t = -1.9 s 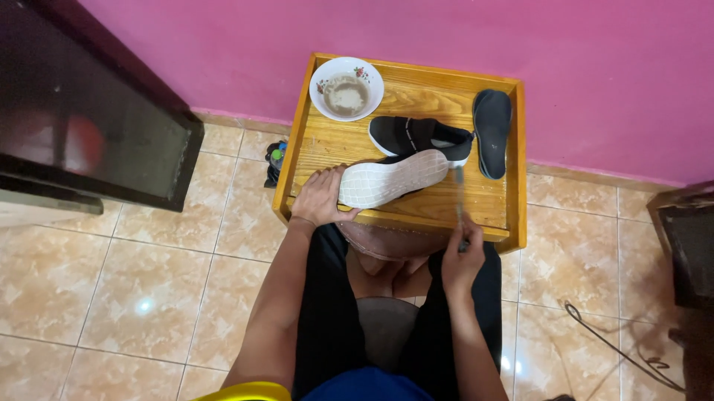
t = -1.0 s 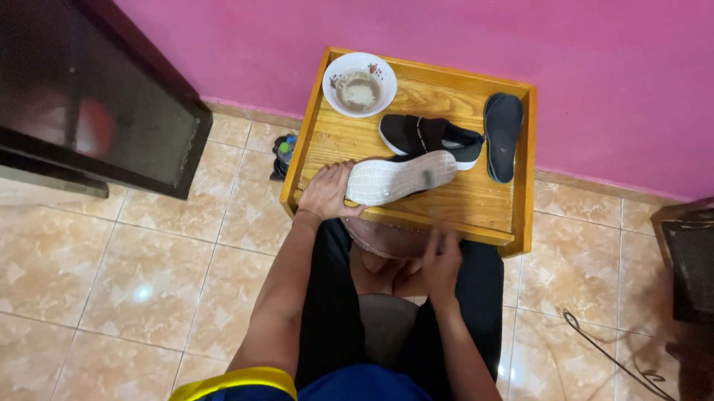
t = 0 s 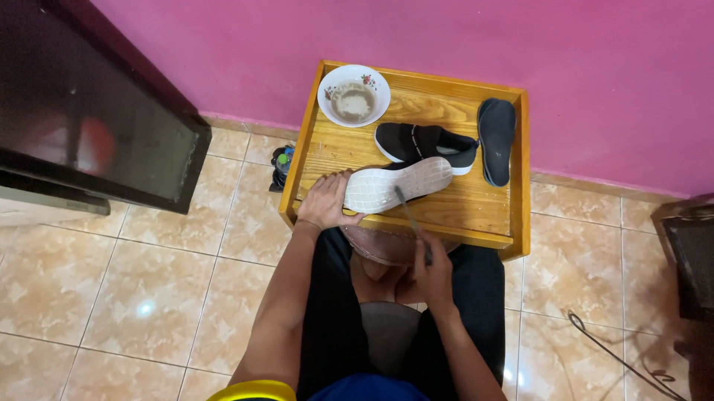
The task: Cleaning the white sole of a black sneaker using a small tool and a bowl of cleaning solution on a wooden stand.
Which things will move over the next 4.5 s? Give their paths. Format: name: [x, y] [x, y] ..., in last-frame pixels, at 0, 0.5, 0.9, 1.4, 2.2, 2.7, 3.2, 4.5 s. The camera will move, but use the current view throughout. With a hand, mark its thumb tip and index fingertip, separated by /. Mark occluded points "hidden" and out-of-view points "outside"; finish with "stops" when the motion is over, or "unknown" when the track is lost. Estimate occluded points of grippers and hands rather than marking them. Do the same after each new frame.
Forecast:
small toothbrush: [413, 223] [448, 210] [451, 210] [431, 213] [435, 215] [407, 222] [398, 225] [407, 225]
right hand: [419, 241]/[416, 229] [453, 229]/[454, 217] [453, 230]/[455, 216] [437, 234]/[437, 222] [436, 234]/[438, 218] [414, 242]/[414, 228] [409, 242]/[407, 234] [407, 249]/[410, 236]

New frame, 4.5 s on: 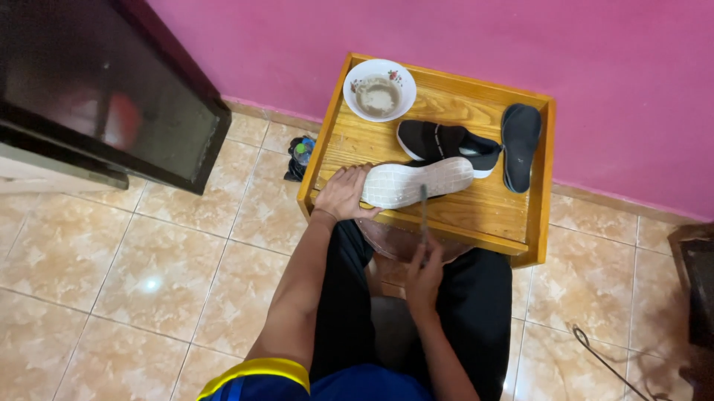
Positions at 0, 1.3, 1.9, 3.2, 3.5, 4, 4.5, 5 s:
small toothbrush: [424, 223] [389, 222] [414, 222] [469, 216] [456, 214] [456, 214] [472, 212] [455, 218]
right hand: [423, 246]/[426, 233] [394, 244]/[395, 229] [416, 245]/[418, 231] [467, 236]/[465, 227] [460, 237]/[462, 221] [458, 236]/[460, 223] [472, 234]/[475, 217] [453, 241]/[457, 225]

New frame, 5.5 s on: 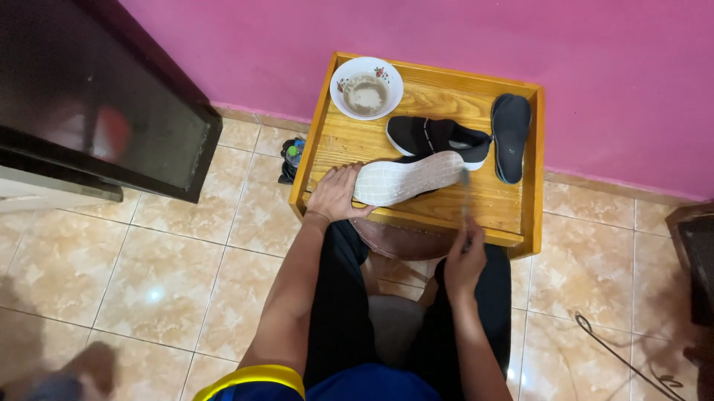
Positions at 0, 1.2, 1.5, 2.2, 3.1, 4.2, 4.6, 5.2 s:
small toothbrush: [465, 209] [415, 220] [411, 223] [441, 214] [452, 211] [427, 219] [456, 212] [451, 210]
right hand: [464, 230]/[469, 216] [420, 237]/[421, 226] [416, 242]/[414, 230] [442, 236]/[444, 223] [451, 235]/[455, 218] [433, 238]/[433, 224] [455, 231]/[459, 218] [453, 232]/[452, 218]

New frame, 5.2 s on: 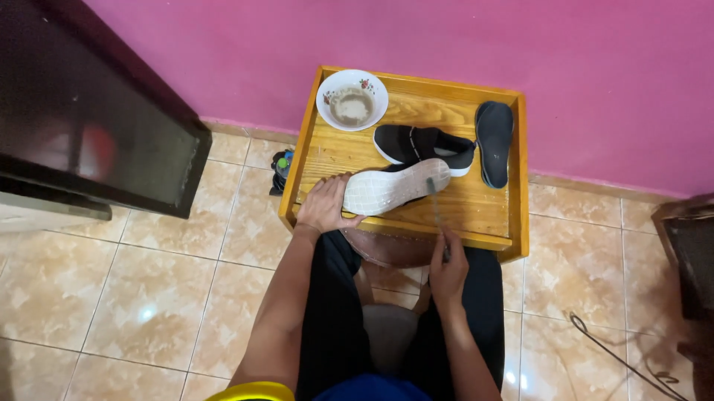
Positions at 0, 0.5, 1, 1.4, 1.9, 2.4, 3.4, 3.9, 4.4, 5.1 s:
small toothbrush: [438, 217] [451, 208] [449, 216] [447, 217] [440, 214] [397, 228] [443, 215] [442, 216] [450, 209] [441, 218]
right hand: [442, 238]/[440, 225] [452, 230]/[452, 218] [450, 237]/[450, 226] [447, 240]/[448, 230] [439, 237]/[442, 224] [403, 249]/[401, 234] [446, 235]/[449, 221] [445, 233]/[447, 220] [454, 230]/[454, 217] [445, 239]/[446, 225]

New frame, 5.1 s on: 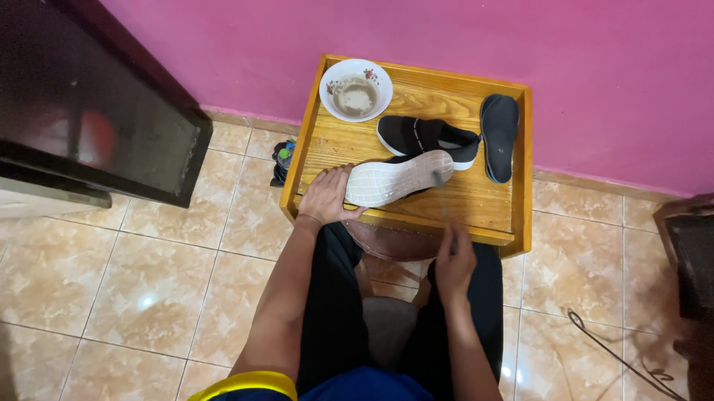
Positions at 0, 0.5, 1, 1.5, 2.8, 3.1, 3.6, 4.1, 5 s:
small toothbrush: [445, 211] [457, 203] [452, 205] [443, 207] [371, 224] [352, 221] [353, 225] [390, 223] [448, 209]
right hand: [448, 232]/[450, 218] [458, 225]/[461, 211] [452, 227]/[457, 212] [445, 228]/[446, 214] [374, 246]/[376, 235] [354, 241]/[357, 230] [357, 243]/[358, 229] [395, 242]/[395, 232] [453, 228]/[454, 218]

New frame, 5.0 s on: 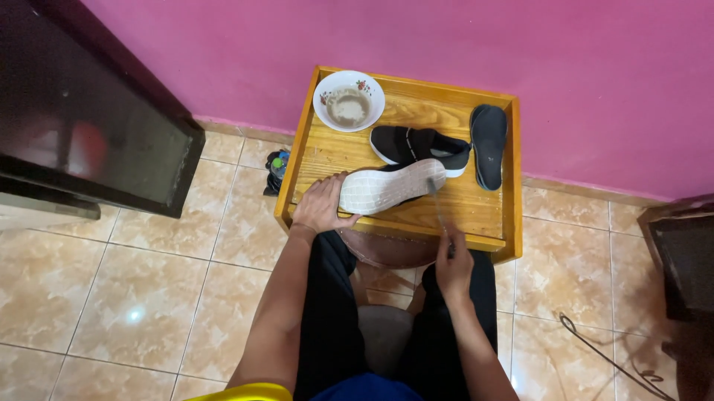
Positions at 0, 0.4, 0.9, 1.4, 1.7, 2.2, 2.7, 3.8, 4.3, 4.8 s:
small toothbrush: [441, 216] [442, 213] [450, 209] [453, 209] [450, 208] [406, 221] [406, 229] [347, 232] [384, 233] [430, 215]
right hand: [445, 236]/[446, 225] [446, 230]/[446, 218] [455, 228]/[454, 214] [455, 230]/[457, 216] [451, 227]/[453, 215] [413, 242]/[410, 226] [410, 250]/[412, 235] [351, 251]/[352, 238] [388, 248]/[388, 238] [436, 236]/[435, 228]

